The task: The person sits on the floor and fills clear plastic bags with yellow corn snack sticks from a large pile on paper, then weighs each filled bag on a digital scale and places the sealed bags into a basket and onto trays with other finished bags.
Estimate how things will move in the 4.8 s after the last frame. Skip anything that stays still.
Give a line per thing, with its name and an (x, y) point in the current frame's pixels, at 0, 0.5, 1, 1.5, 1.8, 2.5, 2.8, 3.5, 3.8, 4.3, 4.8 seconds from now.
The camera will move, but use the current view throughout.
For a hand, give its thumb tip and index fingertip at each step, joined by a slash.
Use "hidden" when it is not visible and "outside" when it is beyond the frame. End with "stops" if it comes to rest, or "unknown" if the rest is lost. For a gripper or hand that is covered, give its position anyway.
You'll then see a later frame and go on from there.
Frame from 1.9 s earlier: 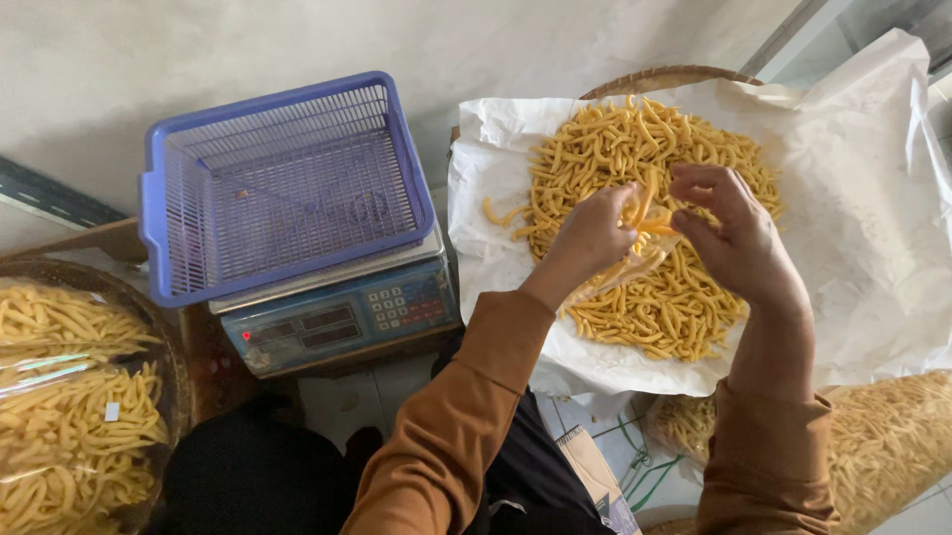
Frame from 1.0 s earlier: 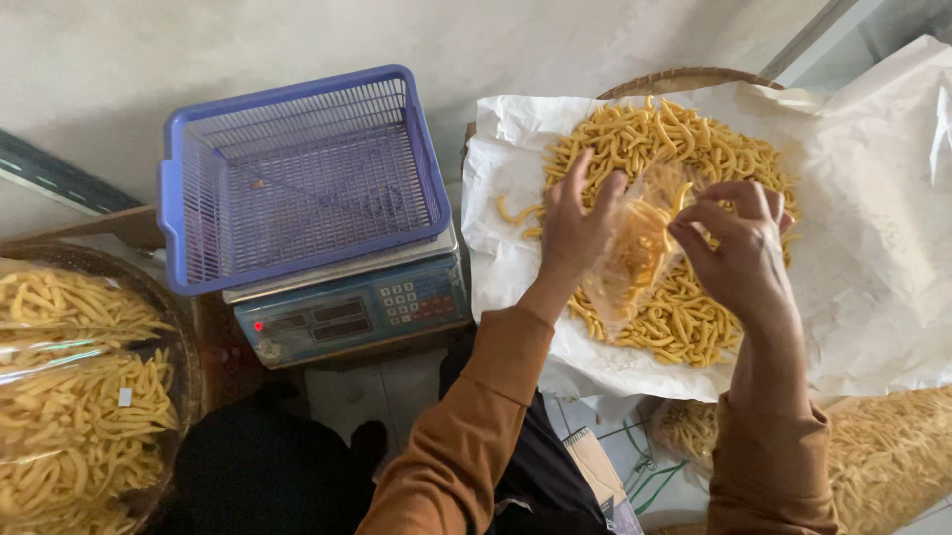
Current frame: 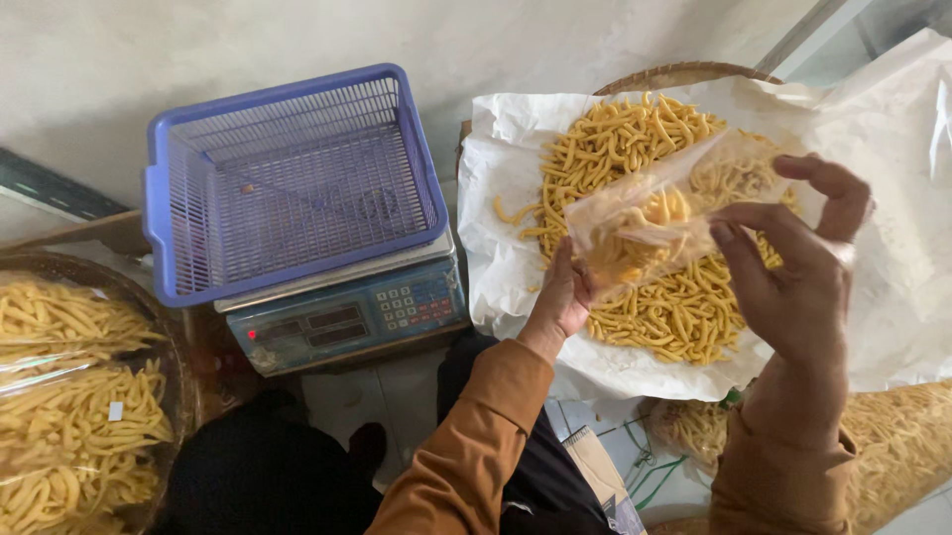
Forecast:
clear bag of yellow snack sticks: (647, 227) (645, 235) (610, 212) (612, 222) (617, 228) (631, 244) (631, 247) (628, 244) (637, 223) (618, 202) (634, 217)
handful of yellow snack sticks: hidden hidden hidden hidden (822, 179) (770, 219) (713, 232) hidden hidden hidden hidden
left hand: (556, 233)/(596, 222) (562, 233)/(592, 231) (524, 229)/(565, 220) (543, 232)/(559, 224) (552, 231)/(566, 226) (573, 241)/(582, 233) (580, 244)/(596, 241) (585, 254)/(592, 240) (567, 245)/(592, 233) (548, 234)/(574, 223) (567, 242)/(578, 228)
right hand: (717, 230)/(725, 228) (763, 267)/(789, 233) (573, 268)/(607, 221) (646, 240)/(665, 223) (798, 193)/(825, 164) (756, 240)/(749, 211) (725, 253)/(710, 212) (680, 227)/(661, 191) (740, 182)/(739, 148) (596, 266)/(605, 239) (760, 200)/(770, 172)

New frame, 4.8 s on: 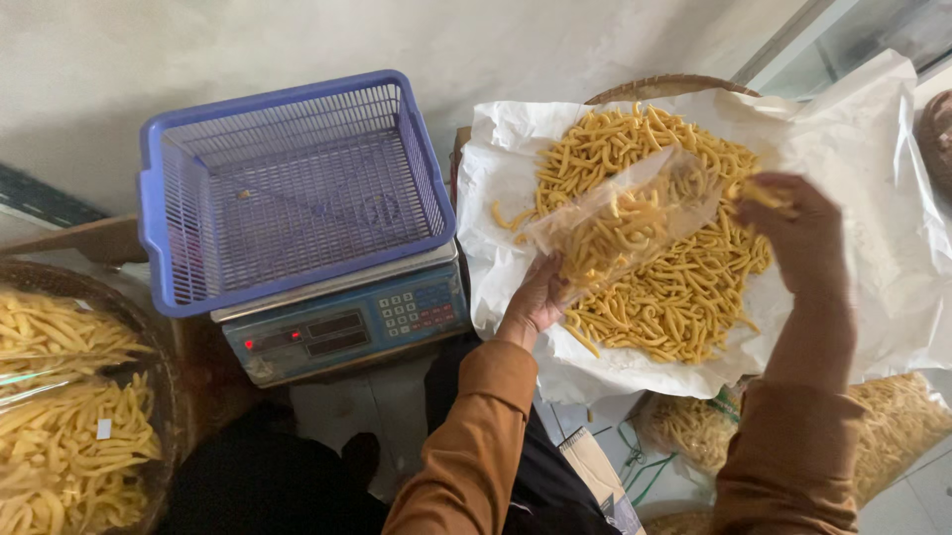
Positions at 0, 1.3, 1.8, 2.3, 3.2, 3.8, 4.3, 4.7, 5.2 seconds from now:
clear bag of yellow snack sticks: (622, 223) (648, 245) (465, 134) (360, 200) (369, 211) (362, 204) (289, 153) outside outside
left hand: (561, 247)/(570, 233) (564, 245)/(620, 272) (485, 327)/(541, 345) (406, 354)/(437, 355) (448, 373)/(469, 374) (338, 266)/(332, 261) (199, 111)/(181, 94) outside outside
right hand: (745, 206)/(752, 179) (691, 193)/(693, 175) (522, 32)/(521, 32) (372, 196)/(377, 199) (626, 263)/(634, 266) (463, 342)/(461, 336) (473, 325)/(475, 323) (484, 321)/(485, 321) (259, 441)/(224, 394)

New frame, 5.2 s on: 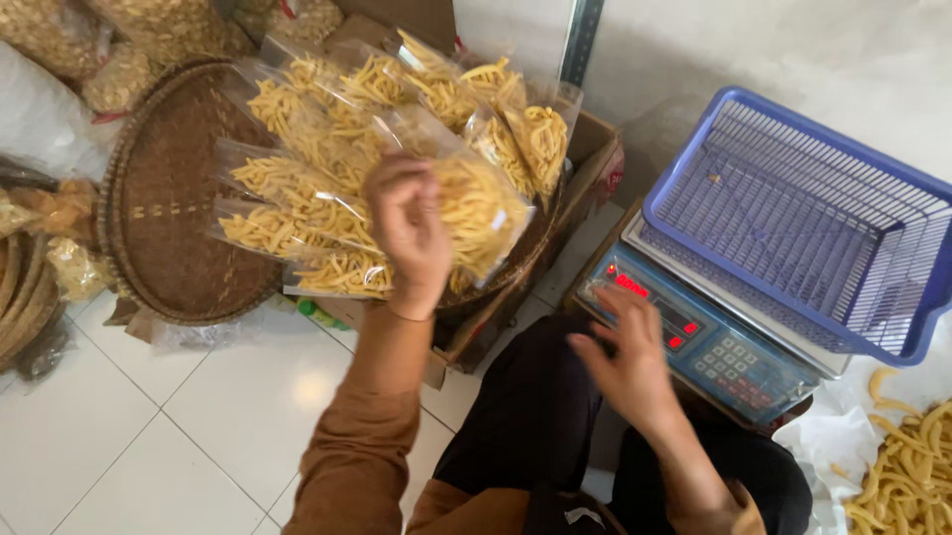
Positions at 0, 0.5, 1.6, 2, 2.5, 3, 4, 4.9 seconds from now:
clear bag of yellow snack sticks: (473, 211) (516, 189) (524, 213) (527, 211) (520, 205) (508, 197) stops
clear bag of yellow snack sticks: (546, 141) (546, 141) (546, 141) (546, 141) (580, 158) (492, 118) (493, 98) (493, 98)
left hand: (434, 177)/(428, 181) (537, 188)/(529, 188) (555, 238)/(522, 213) (560, 237)/(537, 200) (551, 248)/(521, 211) (538, 264)/(496, 231) (419, 344)/(404, 330) (441, 307)/(419, 295)
right hand: (577, 339)/(600, 293) (523, 262)/(562, 202) (527, 253)/(556, 205) (538, 246)/(573, 199) (598, 183)/(647, 179) (528, 175)/(524, 146) (582, 198)/(588, 184) (554, 203)/(570, 188)

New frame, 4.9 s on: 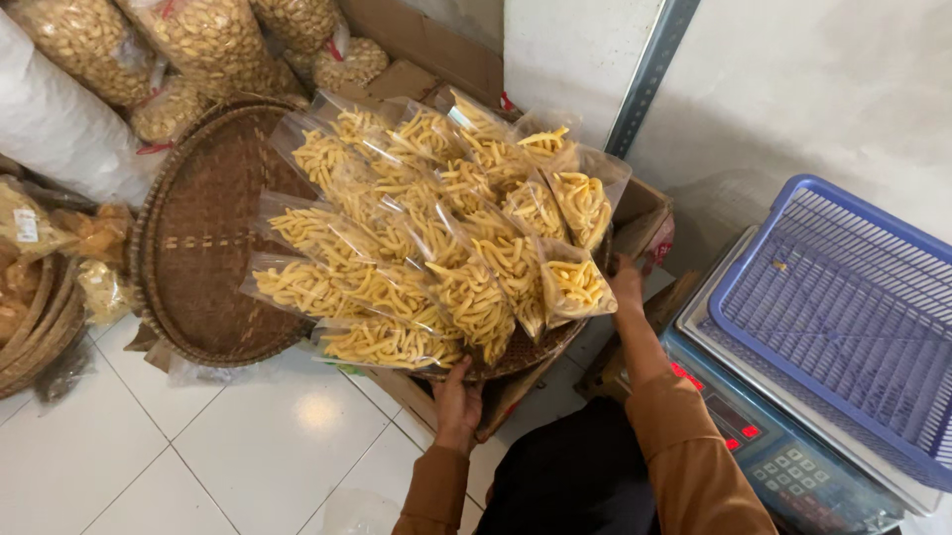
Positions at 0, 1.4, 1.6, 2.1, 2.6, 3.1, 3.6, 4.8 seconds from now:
clear bag of yellow snack sticks: (574, 285) (574, 285) (576, 277) (557, 287) (565, 267) (604, 295) stops
woven tray of filled snack bags: (454, 241) (435, 251) stops
right hand: (593, 259)/(610, 243) (698, 243)/(668, 217) (682, 240)/(674, 233) (589, 318)/(607, 278) (616, 257)/(629, 217) (678, 292)/(683, 277) (685, 304)/(701, 278) (566, 296)/(600, 277)

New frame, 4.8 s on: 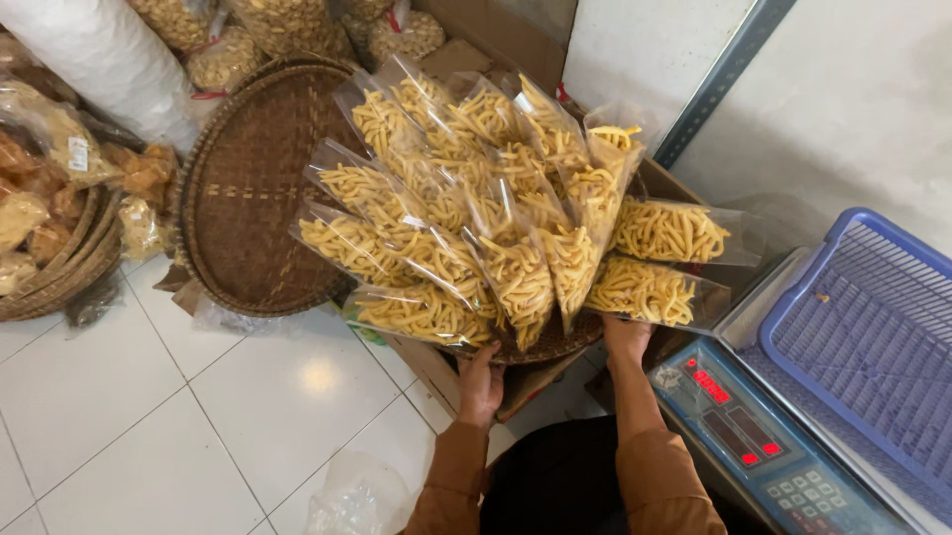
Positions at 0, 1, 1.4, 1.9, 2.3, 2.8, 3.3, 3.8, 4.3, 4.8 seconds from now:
clear bag of yellow snack sticks: (649, 293) (649, 293) (649, 293) (651, 293) (662, 286) (669, 289) (642, 347) (643, 429) (477, 490) (331, 448)
clear bag of yellow snack sticks: (672, 233) (672, 233) (672, 233) (678, 236) (688, 224) (682, 215) (648, 247) (642, 291) (468, 326) (345, 320)
woven tray of filled snack bags: (488, 230) (491, 232) (487, 232) (490, 236) (489, 239) (472, 251) (447, 296) (446, 344) (377, 388) (266, 426)
left hand: (497, 341)/(476, 322) (336, 269)/(340, 258) (363, 245)/(372, 237) (377, 268)/(363, 242) (376, 273)/(369, 238) (364, 283)/(343, 247) (305, 378)/(276, 335) (288, 489)/(256, 458) outside outside
right hand: (598, 293)/(635, 279) (611, 290)/(627, 284) (610, 291)/(631, 280) (602, 298)/(624, 285) (616, 295)/(630, 284) (625, 289)/(648, 279) (608, 320)/(622, 300) (630, 365)/(645, 344) (550, 395)/(554, 374) (422, 368)/(423, 351)

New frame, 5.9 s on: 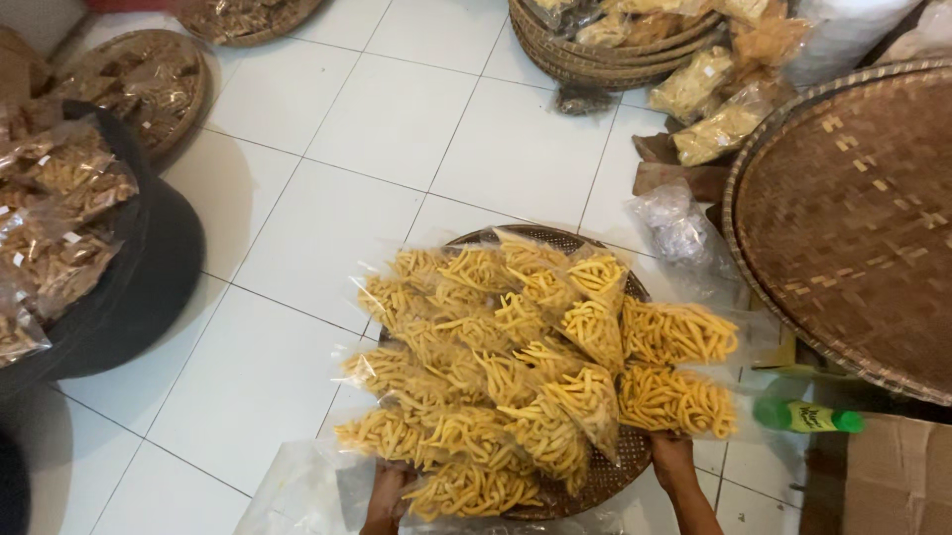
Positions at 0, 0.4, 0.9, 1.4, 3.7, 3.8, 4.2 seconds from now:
clear bag of yellow snack sticks: (677, 401) (659, 390) (625, 386) stops
clear bag of yellow snack sticks: (680, 333) (660, 326) (631, 332) stops
woven tray of filled snack bags: (513, 372) (504, 364) (504, 333) (495, 331) (585, 320) stops
empty round brown woven tray: (870, 230) (870, 230) (870, 230) (870, 230) outside outside outside
left hand: (414, 444)/(402, 417) (418, 425)/(411, 404) (409, 403)/(399, 384) (431, 475)/(417, 452) outside outside outside
right hand: (642, 405)/(647, 392) (631, 398)/(634, 394) (613, 405)/(624, 391) (572, 421)/(579, 405) unknown

